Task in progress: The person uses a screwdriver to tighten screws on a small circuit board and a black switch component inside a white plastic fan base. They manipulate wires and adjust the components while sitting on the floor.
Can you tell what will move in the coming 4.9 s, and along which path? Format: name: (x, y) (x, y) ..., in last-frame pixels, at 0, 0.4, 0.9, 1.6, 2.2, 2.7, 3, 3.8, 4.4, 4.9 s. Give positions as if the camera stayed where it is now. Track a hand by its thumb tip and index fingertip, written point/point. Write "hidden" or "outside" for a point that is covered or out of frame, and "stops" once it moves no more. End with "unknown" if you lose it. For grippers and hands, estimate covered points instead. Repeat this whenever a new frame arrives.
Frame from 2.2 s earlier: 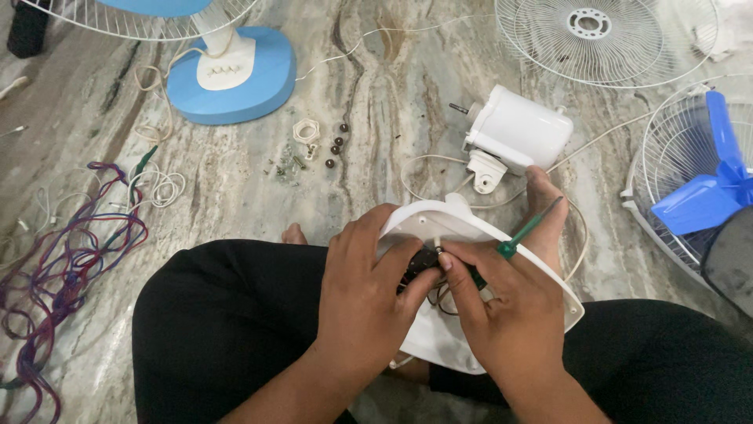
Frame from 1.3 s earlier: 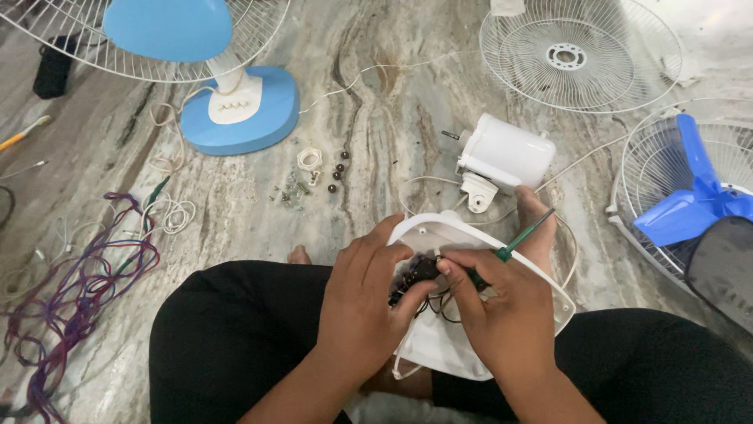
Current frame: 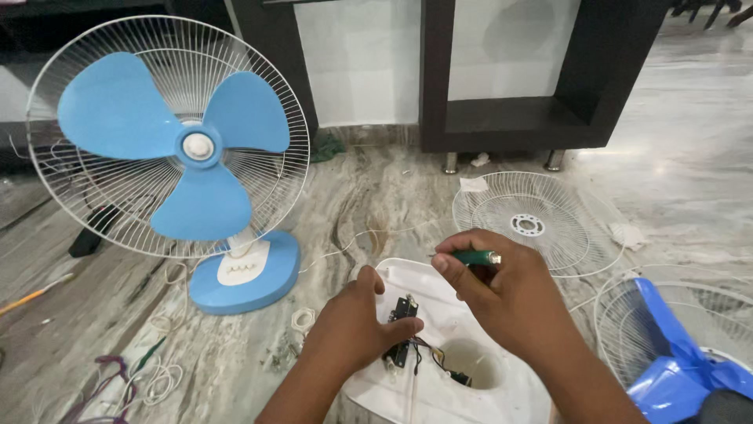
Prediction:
green screwdriver: (468, 257) (464, 271) (459, 252) (457, 271) (455, 283) (453, 281) (452, 283) (452, 289) (458, 295) (460, 291)
white plastic fan base: (441, 351) (431, 327) (443, 357) (454, 372) (454, 381) (455, 382) (456, 384) (469, 384) (476, 388) (479, 393)
left hand: (416, 329)/(374, 289) (406, 310)/(383, 278) (435, 343)/(424, 313) (426, 329)/(423, 318) (422, 322)/(426, 319) (422, 323)/(426, 318) (423, 323)/(426, 319) (437, 328)/(438, 323) stops
right hand: (443, 257)/(447, 249) (446, 284)/(440, 274) (445, 264)/(474, 222) (453, 290)/(465, 230) (447, 296)/(475, 258) (444, 298)/(469, 254) (439, 302)/(464, 256) (450, 304)/(442, 252) (441, 313)/(438, 265) (445, 302)/(451, 266)

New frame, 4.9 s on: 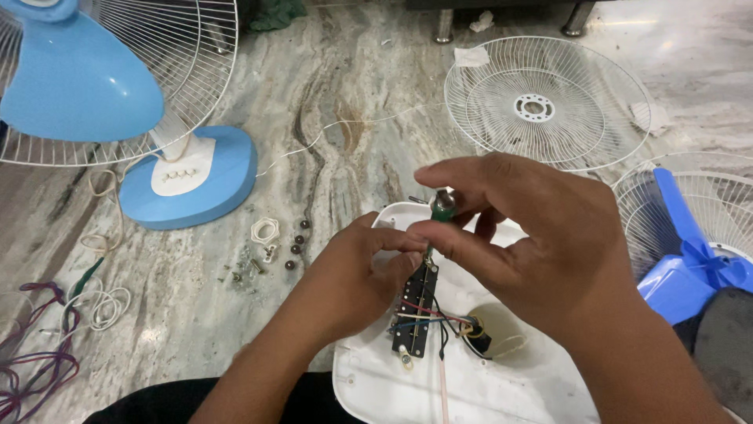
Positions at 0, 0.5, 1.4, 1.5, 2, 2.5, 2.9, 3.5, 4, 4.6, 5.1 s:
green screwdriver: (439, 217) (445, 219) (437, 225) (431, 230) (446, 224) (430, 228) (452, 214) (497, 248) (458, 297) (462, 310) (468, 324)
white plastic fan base: (462, 330) (463, 329) (468, 329) (467, 332) (470, 332) (470, 334) (471, 333) (489, 336) (475, 368) (486, 390) (480, 408)
left hand: (415, 261)/(418, 247) (413, 258)/(418, 249) (414, 256)/(418, 249) (419, 256)/(426, 247) (419, 260)/(419, 252) (419, 259)/(424, 257) (418, 258)/(421, 256) (429, 277)/(428, 256) (427, 317)/(430, 272) (443, 335)/(443, 288) (442, 362)/(443, 310)
right hand: (417, 233)/(426, 179) (422, 223)/(447, 194) (433, 237)/(427, 201) (439, 238)/(421, 197) (422, 234)/(446, 208) (428, 244)/(422, 203) (437, 203)/(473, 196) (484, 258)/(503, 240) (511, 336)/(470, 291) (509, 346)/(496, 313) (487, 329)/(496, 339)

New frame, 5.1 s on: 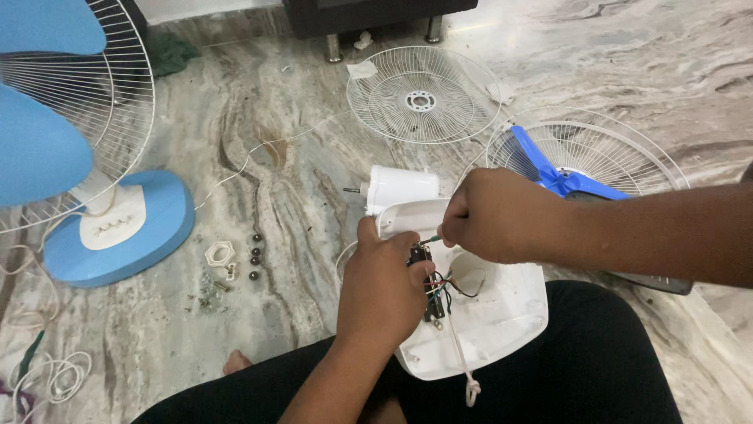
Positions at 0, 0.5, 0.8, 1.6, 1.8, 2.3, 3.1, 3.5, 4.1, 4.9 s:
green screwdriver: (435, 238) (437, 263) (449, 200) (428, 192) (430, 188) (432, 200) (434, 197) (433, 196) (434, 197) (408, 238)
white plastic fan base: (459, 289) (435, 290) (402, 282) (389, 266) (390, 274) (378, 266) (381, 260) (381, 261) (386, 260) (395, 262)
small black switch component: (452, 229) (452, 229) (452, 229) (452, 229) (452, 229) (402, 256) (395, 306) (396, 310) (333, 230) (362, 250)
left hand: (426, 268)/(416, 237) (393, 280)/(371, 251) (347, 272)/(340, 264) (309, 258)/(298, 261) (282, 239)/(275, 244) (404, 280)/(396, 260) (389, 308)/(383, 303) (383, 356)/(408, 313) (352, 244)/(321, 234) (389, 253)/(363, 244)
right hand: (449, 234)/(456, 242) (427, 277)/(430, 263) (429, 199)/(435, 181) (434, 194)/(427, 200) (435, 196)/(430, 200) (415, 215)/(417, 199) (419, 217)/(415, 193) (417, 217)/(413, 195) (417, 217)/(413, 194) (402, 243)/(402, 241)

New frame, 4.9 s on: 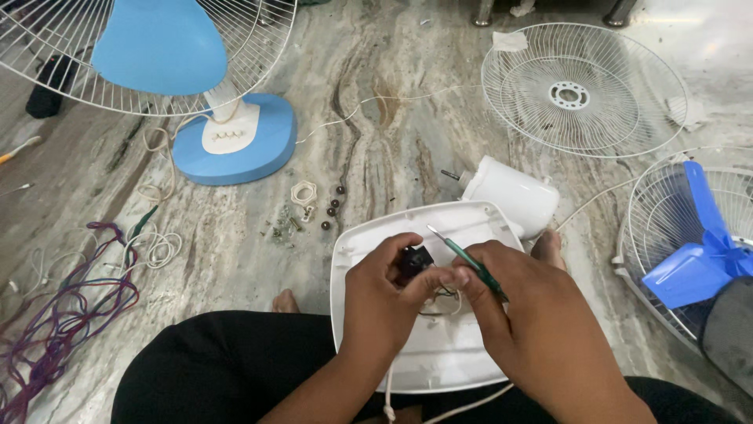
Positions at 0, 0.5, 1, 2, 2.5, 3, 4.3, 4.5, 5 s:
green screwdriver: (473, 266) (468, 268) (479, 275) (476, 314) (474, 306) (474, 309) (471, 306) (471, 306) (482, 317)
white plastic fan base: (433, 300) (433, 300) (433, 300) (433, 300) (433, 300) (433, 300) (433, 300) (433, 300) (453, 311)
small black switch component: (413, 260) (428, 273) (428, 284) (450, 335) (453, 314) (455, 318) (450, 318) (449, 319) (465, 329)
left hand: (447, 269)/(423, 245) (428, 289)/(434, 252) (425, 297)/(429, 261) (416, 326)/(428, 310) (432, 319)/(438, 305) (437, 327)/(438, 310) (438, 332)/(429, 325) (438, 330)/(434, 318) (255, 196)/(261, 195)
right hand: (462, 270)/(464, 266) (453, 271)/(468, 272) (460, 287)/(476, 270) (457, 351)/(464, 323) (465, 335)/(482, 317) (468, 334)/(473, 316) (459, 328)/(474, 309) (455, 323)/(471, 306) (497, 268)/(487, 299)

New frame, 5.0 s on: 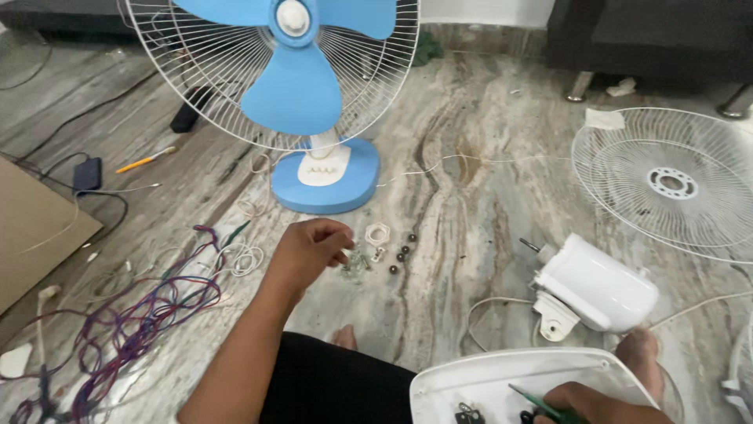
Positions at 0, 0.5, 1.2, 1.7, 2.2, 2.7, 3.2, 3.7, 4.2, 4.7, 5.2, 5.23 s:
green screwdriver: (553, 410) (562, 412) (572, 416) (566, 358) (565, 376) (569, 393) outside outside outside outside outside outside
white plastic fan base: (529, 398) outside outside outside outside (627, 420) outside outside outside outside outside outside
small black switch component: (529, 417) (531, 421) outside (524, 360) (523, 375) (527, 385) outside outside outside outside outside outside
left hand: (348, 236)/(352, 235) (355, 271)/(355, 265) (402, 261)/(405, 257) (503, 363)/(505, 352) (504, 372)/(507, 366) (517, 388)/(516, 362) outside/(535, 414) outside outside outside/(535, 420) (536, 371)/(531, 365) (533, 364)/(523, 361)
right hand: (578, 358)/(561, 390) outside/(552, 406) outside/(548, 409) (546, 364)/(545, 347) (546, 383)/(544, 359) (550, 399)/(549, 372) outside/(564, 419) outside outside outside outside/(580, 418) outside/(580, 415)

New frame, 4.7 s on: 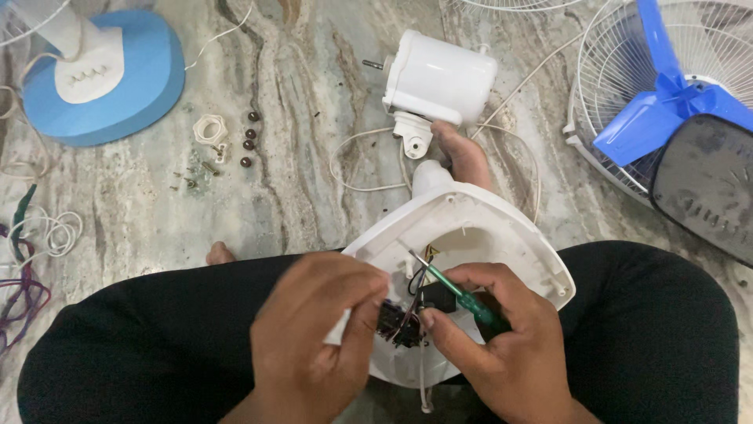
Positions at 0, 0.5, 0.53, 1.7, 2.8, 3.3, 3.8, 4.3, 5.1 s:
green screwdriver: (464, 297) (466, 257) (464, 252) (405, 154) (396, 160) (395, 155) (401, 144) (418, 106) (470, 31)
white plastic fan base: (447, 280) (444, 279) (442, 275) (386, 205) (387, 211) (385, 208) (390, 206) (391, 215) (398, 204)
small black switch component: (438, 298) (433, 266) (430, 263) (381, 188) (370, 200) (370, 196) (368, 188) (379, 159) (379, 159)
left hand: (380, 288)/(375, 274) (368, 220)/(373, 213) (362, 215)/(363, 213) (307, 159)/(322, 139) (313, 163)/(327, 147) (311, 161)/(327, 143) (313, 159)/(331, 137) (316, 162)/(333, 151) (353, 135)/(368, 116)
right hand: (428, 321)/(450, 282) (422, 281)/(431, 244) (421, 278)/(430, 242) (394, 177)/(393, 173) (375, 183)/(387, 184) (374, 183)/(391, 185) (372, 173)/(388, 168) (410, 132)/(413, 106) (453, 35)/(453, 23)

